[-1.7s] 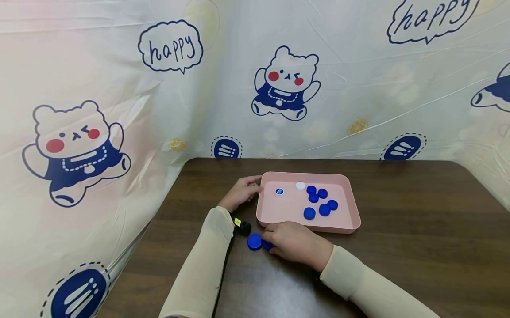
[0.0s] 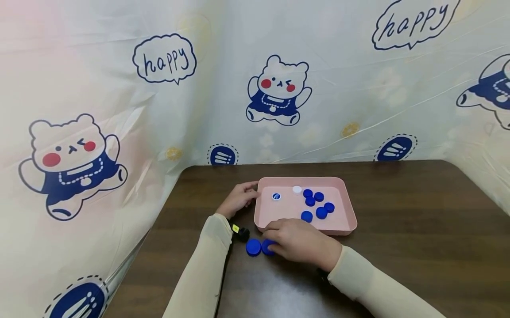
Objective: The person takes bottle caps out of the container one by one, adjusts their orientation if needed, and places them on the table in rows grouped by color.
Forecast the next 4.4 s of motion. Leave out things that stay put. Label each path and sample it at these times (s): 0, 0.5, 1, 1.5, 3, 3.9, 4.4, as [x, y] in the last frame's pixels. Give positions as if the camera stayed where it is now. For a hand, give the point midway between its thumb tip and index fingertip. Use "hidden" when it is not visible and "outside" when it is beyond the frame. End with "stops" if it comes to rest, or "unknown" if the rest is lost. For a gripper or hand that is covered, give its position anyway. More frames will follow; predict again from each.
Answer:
right hand: [258, 243] [289, 226] [297, 219] [295, 223] [300, 219] [303, 225] [302, 230]

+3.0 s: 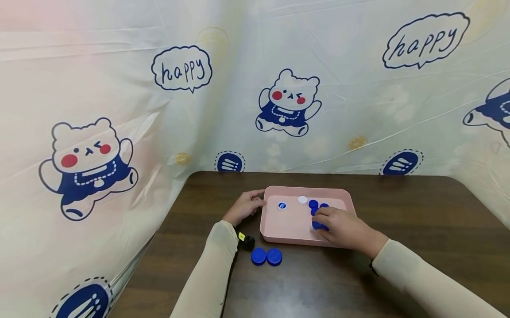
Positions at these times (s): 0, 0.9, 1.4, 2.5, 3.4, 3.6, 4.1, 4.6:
small blue bottle cap: [318, 224] [320, 230] [320, 234] [313, 241] [303, 251] [302, 252] [296, 254] [294, 257]
right hand: [307, 229] [311, 235] [310, 239] [303, 245] [294, 255] [293, 257] [287, 259] [284, 261]

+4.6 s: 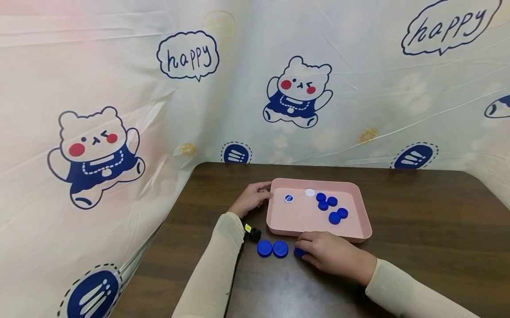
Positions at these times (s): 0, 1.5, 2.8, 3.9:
right hand: [291, 254] [283, 254] [290, 251] [303, 242]

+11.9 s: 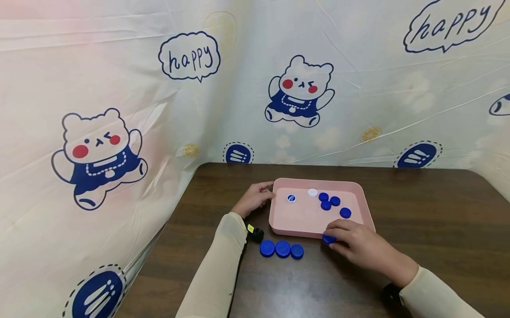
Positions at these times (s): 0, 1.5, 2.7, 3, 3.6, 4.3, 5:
small blue bottle cap: [329, 238] [317, 250] [312, 252] stops
right hand: [320, 243] [309, 253] [303, 255] stops

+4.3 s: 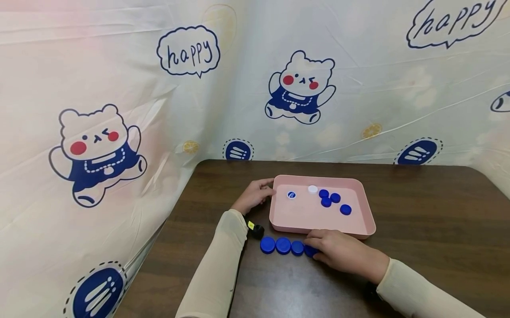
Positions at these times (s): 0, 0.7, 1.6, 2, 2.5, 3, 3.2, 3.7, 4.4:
right hand: [300, 252] [301, 253] [308, 250] [313, 244] [317, 235] [322, 219] [324, 211] [331, 206] [335, 213]

